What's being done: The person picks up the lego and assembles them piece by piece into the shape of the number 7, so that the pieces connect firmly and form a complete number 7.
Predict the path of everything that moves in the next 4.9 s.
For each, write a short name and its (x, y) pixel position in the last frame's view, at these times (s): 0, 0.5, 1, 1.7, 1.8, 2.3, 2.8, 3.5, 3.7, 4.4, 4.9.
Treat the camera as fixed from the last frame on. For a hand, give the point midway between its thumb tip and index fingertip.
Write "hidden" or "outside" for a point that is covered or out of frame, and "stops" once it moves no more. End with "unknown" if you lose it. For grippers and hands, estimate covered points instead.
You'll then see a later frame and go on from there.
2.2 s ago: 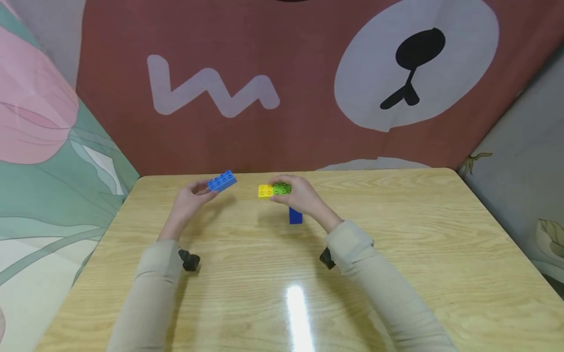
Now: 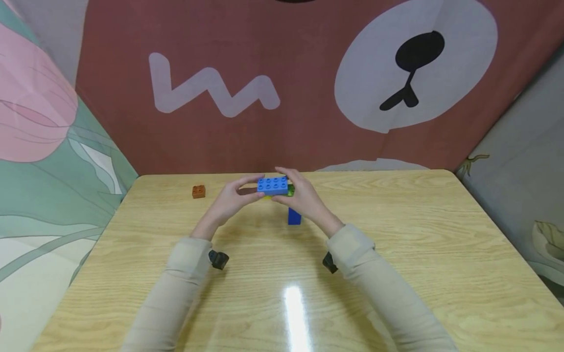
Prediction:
small yellow lego plate: (264, 197) (241, 176) (241, 176) (241, 176) (241, 176) (243, 176) (245, 182) (249, 181) (253, 177) (264, 193) (273, 197)
left hand: (266, 185) (267, 184) (264, 181) (238, 177) (239, 177) (245, 175) (248, 185) (253, 180) (256, 179) (267, 192) (271, 190)

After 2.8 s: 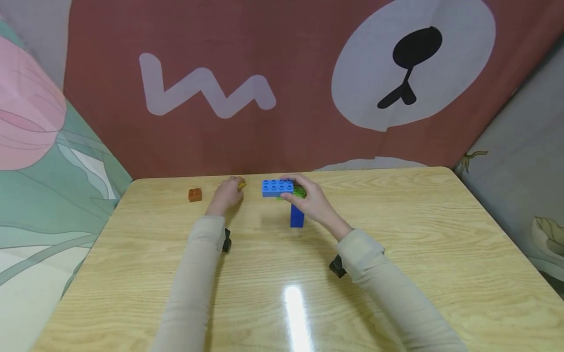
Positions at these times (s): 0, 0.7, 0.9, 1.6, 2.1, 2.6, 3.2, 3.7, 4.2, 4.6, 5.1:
small yellow lego plate: (241, 184) (246, 183) (250, 179) (261, 195) (271, 199) (274, 199) (276, 198) (274, 199) (273, 200) (277, 200) (279, 201)
left hand: (245, 187) (250, 182) (253, 181) (265, 194) (269, 191) (270, 192) (272, 191) (276, 191) (273, 191) (278, 191) (280, 191)

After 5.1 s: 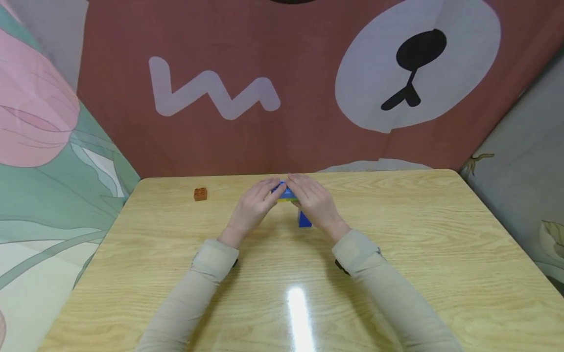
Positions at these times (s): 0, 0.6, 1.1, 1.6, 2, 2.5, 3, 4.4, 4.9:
orange-brown 2x2 lego brick: (200, 195) (200, 195) (200, 195) (200, 195) (200, 195) (200, 194) (210, 202) (274, 160) (301, 178)
left hand: (283, 191) (281, 192) (282, 193) (228, 172) (200, 186) (201, 192) (213, 201) (277, 162) (303, 180)
right hand: (290, 190) (292, 191) (308, 193) stops

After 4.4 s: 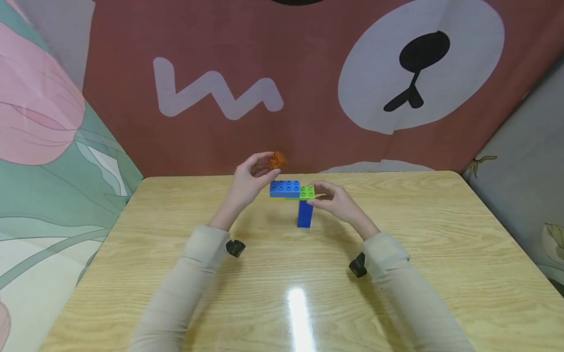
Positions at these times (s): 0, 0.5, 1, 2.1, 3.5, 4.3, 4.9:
orange-brown 2x2 lego brick: (278, 159) (305, 178) (307, 184) (306, 187) stops
left hand: (279, 162) (306, 180) (309, 186) (304, 190) (302, 196) stops

